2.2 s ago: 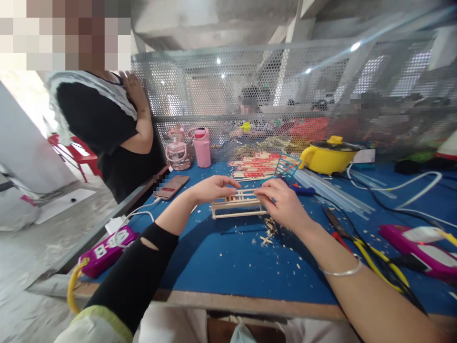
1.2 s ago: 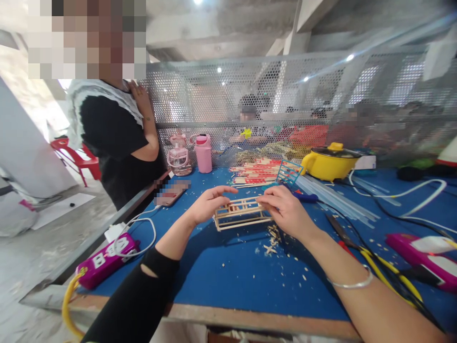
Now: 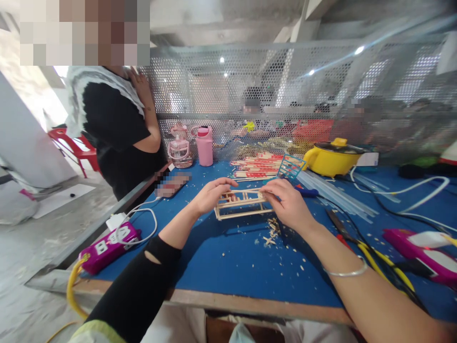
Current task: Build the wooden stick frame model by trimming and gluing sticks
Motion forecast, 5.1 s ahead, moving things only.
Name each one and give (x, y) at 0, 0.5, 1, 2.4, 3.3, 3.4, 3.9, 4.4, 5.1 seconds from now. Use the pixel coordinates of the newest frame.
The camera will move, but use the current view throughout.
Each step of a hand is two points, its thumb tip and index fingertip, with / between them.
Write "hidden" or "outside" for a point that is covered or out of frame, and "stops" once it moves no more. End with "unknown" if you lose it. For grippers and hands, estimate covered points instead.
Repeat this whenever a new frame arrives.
wooden stick frame model: (242, 203) (242, 203) (243, 204) (240, 189) (238, 194) (237, 194) (235, 193) (230, 198) (233, 195)
thin wooden stick: (244, 191) (247, 190) (252, 191) (295, 163) (286, 196) (285, 199) (265, 215) stops
left hand: (231, 187)/(237, 186) (232, 180)/(236, 189) (236, 196)/(236, 185) (232, 192)/(235, 187) (236, 195)/(235, 189) (235, 180)/(232, 172) (222, 201)/(221, 191) (226, 202)/(227, 199) (223, 196)/(223, 193)
right hand: (264, 193)/(259, 193) (263, 195)/(258, 195) (264, 193)/(258, 192) (288, 177)/(282, 176) (272, 197)/(271, 185) (271, 199)/(268, 189) (266, 198)/(266, 192) (230, 201)/(231, 198) (241, 194)/(238, 177)

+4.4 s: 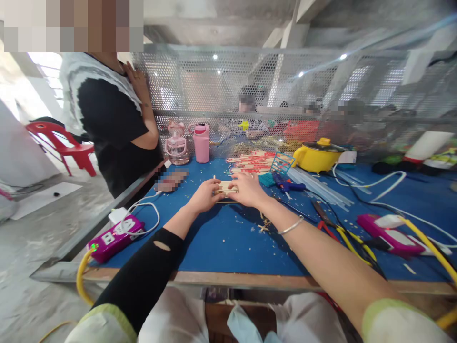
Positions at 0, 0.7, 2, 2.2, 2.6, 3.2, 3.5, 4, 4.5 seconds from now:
wooden stick frame model: (228, 191) (231, 189) (231, 182) (231, 183) (228, 185) stops
blue-handled cutting pliers: (278, 213) (278, 213) (278, 213) (278, 213) (278, 213) (306, 197) (324, 224) (298, 208) (296, 199)
left hand: (225, 195)/(225, 193) (222, 190)/(222, 187) (215, 181)/(215, 175) (215, 181)/(214, 176) (212, 185)/(211, 180) (226, 196)/(229, 185) (246, 221)/(250, 221) (257, 205)/(258, 207) (275, 194)/(284, 202)
right hand: (228, 194)/(229, 191) (238, 187)/(235, 172) (252, 182)/(252, 175) (271, 175)/(271, 169) (287, 212)/(290, 207) (329, 205)/(322, 209) (324, 237)/(316, 238) (313, 221)/(312, 223) (308, 206)/(302, 217)

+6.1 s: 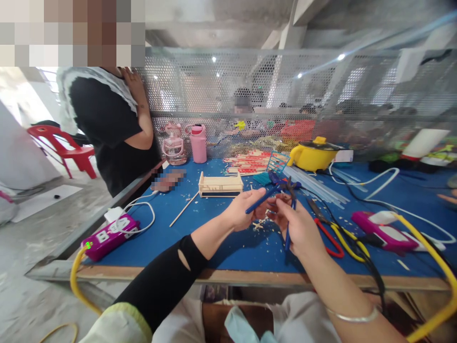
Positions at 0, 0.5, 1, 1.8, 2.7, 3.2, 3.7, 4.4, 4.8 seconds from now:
blue-handled cutting pliers: (283, 197) (280, 188) (285, 191) (284, 192) (280, 192) (280, 197) (281, 195) (281, 196) (274, 197)
left hand: (269, 187)/(260, 205) (266, 193)/(263, 203) (271, 210)/(265, 211) (267, 205)/(266, 202) (269, 207)/(269, 211) (260, 196)/(264, 205) (264, 203)/(263, 209) (260, 200)/(266, 205) (257, 201)/(259, 204)
right hand: (276, 199)/(277, 198) (273, 175)/(259, 180) (268, 175)/(259, 187) (266, 181)/(253, 180) (262, 186)/(253, 196) (267, 183)/(254, 191) (266, 183)/(254, 191) (265, 183)/(252, 190) (259, 185)/(248, 190)

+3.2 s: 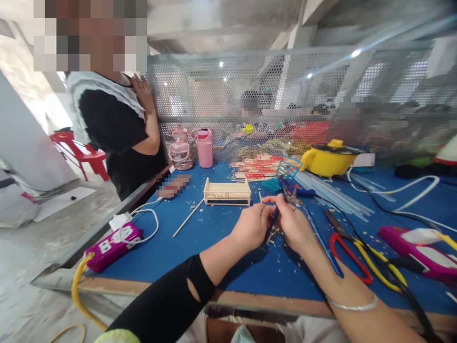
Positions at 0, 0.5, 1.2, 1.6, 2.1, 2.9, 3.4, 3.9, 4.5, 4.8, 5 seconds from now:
blue-handled cutting pliers: (292, 210) (299, 206) (291, 203) (272, 202) (261, 201) (307, 199) (289, 215) (282, 214) (286, 212) (284, 200) (284, 200)
left hand: (269, 208)/(274, 217) (274, 215)/(273, 222) (269, 212)/(275, 217) (265, 213)/(267, 216) (266, 217)/(272, 224) (255, 210)/(250, 210) (293, 223)/(280, 241) (283, 222)/(268, 240) (297, 231)/(293, 253) (282, 212)/(280, 231) (286, 220)/(281, 230)
right hand: (276, 193)/(262, 201) (276, 194)/(262, 202) (274, 193)/(260, 200) (268, 196)/(256, 200) (267, 195)/(255, 205) (286, 188)/(275, 198) (277, 202)/(272, 200) (277, 204)/(273, 199) (283, 202)/(281, 197) stops

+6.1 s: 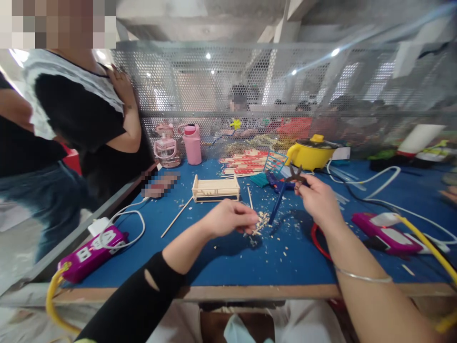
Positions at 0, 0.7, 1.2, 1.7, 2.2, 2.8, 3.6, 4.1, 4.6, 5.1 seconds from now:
wooden stick frame model: (216, 189) (216, 189) (216, 189) (216, 189) (216, 189) (216, 189) (221, 188) (229, 177) (218, 178) (226, 175)
thin wooden stick: (251, 200) (251, 200) (251, 200) (251, 200) (268, 197) (274, 185) (246, 195) (256, 171) (237, 178) (252, 176)
blue-handled cutting pliers: (294, 186) (295, 213) (294, 208) (300, 214) stops
left hand: (262, 218)/(259, 225) (266, 215)/(261, 204) (248, 213)/(257, 204) (246, 219)/(254, 207) (282, 238)/(261, 203) (277, 243)/(279, 223) (214, 191)/(216, 183) (226, 170)/(220, 174) (214, 173)/(212, 177) (225, 180)/(222, 179)
right hand: (296, 184)/(289, 182) (301, 212)/(289, 210) (300, 209)/(289, 208) (290, 206)/(282, 205) (269, 201)/(276, 210) (274, 190)/(280, 202) (264, 195)/(263, 200) (267, 177)/(263, 177) (242, 194)/(241, 196) (248, 184)/(248, 185)

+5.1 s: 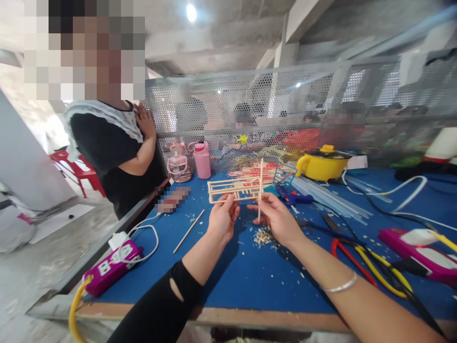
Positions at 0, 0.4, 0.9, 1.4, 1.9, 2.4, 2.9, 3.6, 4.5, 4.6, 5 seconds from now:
wooden stick frame model: (235, 191) (241, 193) (247, 192) (252, 193) (247, 192) (246, 188) (247, 197) (243, 198) stops
thin wooden stick: (260, 191) (262, 187) (268, 184) (271, 185) (262, 186) (265, 186) (256, 193) (242, 235) (239, 239) stops
left hand: (234, 195)/(231, 194) (228, 192)/(243, 194) (230, 197)/(241, 198) (228, 198)/(244, 206) (225, 195)/(241, 197) (226, 194)/(237, 192) (226, 201)/(234, 199) (221, 204)/(232, 202) stops
right hand: (257, 199)/(257, 200) (259, 197)/(258, 195) (264, 193)/(265, 193) (267, 193)/(266, 193) (261, 195)/(259, 195) (262, 194)/(262, 193) (252, 200)/(255, 201) (238, 240)/(245, 243) (235, 244)/(241, 247) stops

